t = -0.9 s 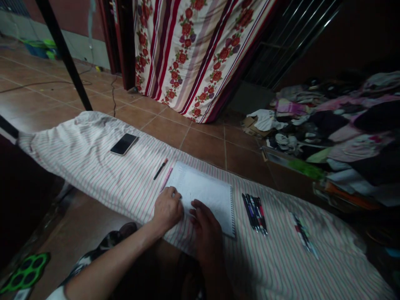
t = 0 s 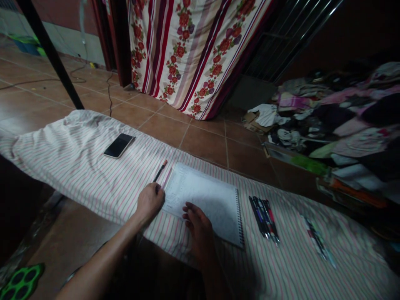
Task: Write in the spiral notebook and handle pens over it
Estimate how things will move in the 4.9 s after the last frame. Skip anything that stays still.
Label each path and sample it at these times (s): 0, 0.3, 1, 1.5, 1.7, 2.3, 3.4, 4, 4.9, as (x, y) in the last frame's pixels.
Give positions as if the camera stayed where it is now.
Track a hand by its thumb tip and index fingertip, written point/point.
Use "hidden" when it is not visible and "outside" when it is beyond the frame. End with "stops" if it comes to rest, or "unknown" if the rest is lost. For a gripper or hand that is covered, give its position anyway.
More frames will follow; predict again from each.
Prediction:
pink pen (barrel): (168, 178) (174, 181) (179, 197) (189, 199) (194, 204) (193, 206) (193, 207) (193, 210) (190, 208)
left hand: (163, 190)/(163, 192) (175, 188)/(174, 194) (196, 204)/(193, 204) (200, 221)/(204, 215) (194, 213)/(198, 202) (187, 215)/(194, 203) (186, 218)/(193, 205) (188, 220)/(194, 208) (185, 218)/(188, 208)
right hand: (189, 210)/(187, 205) (193, 209)/(190, 205) (200, 206)/(197, 204) (211, 206)/(209, 204) (205, 207)/(202, 204) (202, 205)/(198, 206) (201, 205)/(196, 208) (203, 207)/(199, 209) (205, 202)/(202, 199)

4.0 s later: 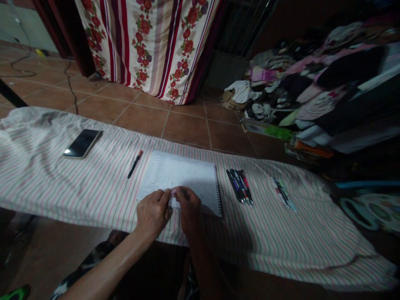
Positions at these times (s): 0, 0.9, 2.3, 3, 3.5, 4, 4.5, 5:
left hand: (166, 204)/(171, 192) (162, 203)/(165, 193) (165, 199)/(166, 195) (166, 200)/(168, 192) (167, 198)/(170, 196) stops
right hand: (178, 188)/(175, 191) (179, 183)/(177, 181) (177, 183)/(176, 180) (179, 183)/(176, 182) (181, 185)/(176, 184) (181, 182)/(174, 179) (177, 183)/(173, 180) (177, 184)/(174, 183)

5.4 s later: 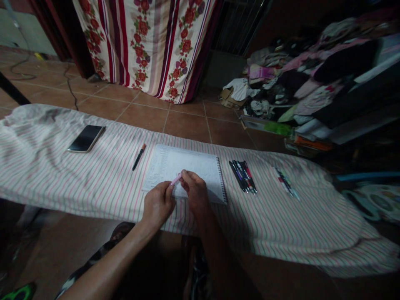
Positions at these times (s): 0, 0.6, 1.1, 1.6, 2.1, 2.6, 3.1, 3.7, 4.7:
pink pen (barrel): (173, 182) (174, 183) (174, 183) (173, 183) (174, 183) (174, 183) (174, 184) (170, 187) (168, 190)
right hand: (183, 170)/(181, 174) (183, 170)/(180, 173) (183, 171)/(181, 173) (183, 171)/(182, 175) (183, 170)/(181, 174) (182, 171)/(180, 174) (185, 169)/(181, 169) (189, 168)/(185, 167) (192, 168)/(187, 167)

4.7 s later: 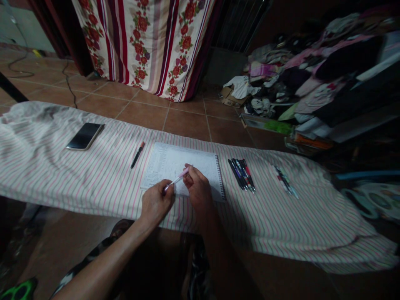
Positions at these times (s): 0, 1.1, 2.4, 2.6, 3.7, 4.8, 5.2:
pink pen (barrel): (167, 187) (164, 183) (166, 182) (167, 182) (165, 183) (156, 183) (157, 182)
pink pen grip section: (184, 172) (199, 175) (203, 177) hidden hidden hidden hidden
thin white ink refill: (175, 181) (173, 177) (173, 177) (174, 177) (173, 180) (162, 180) (163, 179)
left hand: (172, 185)/(172, 185) (167, 183)/(166, 180) (167, 183)/(166, 182) (167, 184)/(167, 183) (165, 186)/(165, 186) (156, 184)/(155, 185) (157, 185)/(156, 187)
right hand: (190, 166)/(186, 165) (201, 168)/(200, 164) (196, 170)/(194, 166) (189, 173)/(184, 166) (181, 176)/(177, 175) (177, 175)/(174, 173) (178, 176)/(174, 173)

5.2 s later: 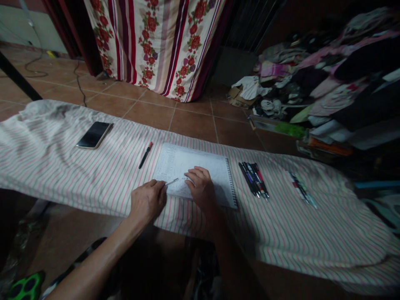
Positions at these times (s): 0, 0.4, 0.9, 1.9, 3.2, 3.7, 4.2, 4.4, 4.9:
pink pen (barrel): (166, 185) (167, 184) (168, 183) (176, 186) (173, 188) stops
pink pen grip section: hidden hidden (192, 192) (209, 178) hidden hidden hidden hidden hidden
thin white ink refill: (172, 182) (174, 180) (175, 176) (185, 179) (194, 178) stops
left hand: (165, 188)/(164, 189) (166, 187)/(166, 186) (169, 183)/(169, 183) (178, 188)/(180, 182) (176, 189)/(177, 183) (176, 189)/(178, 183) (176, 188)/(177, 186) stops
right hand: (186, 179)/(183, 175) (191, 174)/(188, 170) (188, 178)/(189, 181) (187, 177)/(184, 183) (204, 170)/(201, 170) (204, 170)/(202, 170) (200, 171)/(198, 171) (198, 171)/(197, 171) (194, 172)/(194, 172)

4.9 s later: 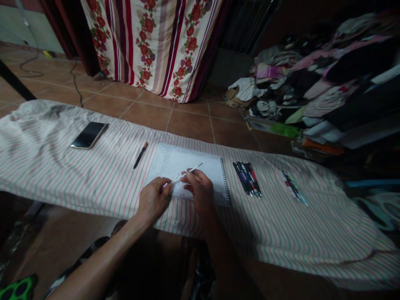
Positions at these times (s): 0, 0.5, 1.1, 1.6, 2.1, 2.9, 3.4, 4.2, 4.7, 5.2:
pink pen (barrel): (166, 185) (165, 173) (167, 168) (168, 166) (167, 165) (161, 167) stops
thin white ink refill: (186, 174) (203, 172) (208, 172) (206, 171) (206, 172) (197, 174) (196, 174) (204, 173) stops
left hand: (170, 184)/(172, 184) (163, 180)/(168, 171) (164, 169)/(170, 166) (169, 168)/(172, 166) (168, 170)/(171, 164) (182, 181)/(181, 178) (184, 182)/(184, 181) (182, 181)/(183, 182) (178, 180)/(179, 180) (173, 181)/(176, 181)
right hand: (187, 171)/(188, 171) (202, 169)/(202, 169) (209, 169)/(208, 169) (205, 169)/(205, 170) (206, 169)/(206, 170) (198, 170)/(198, 172) (196, 171)/(196, 172) (203, 170)/(202, 171) stops

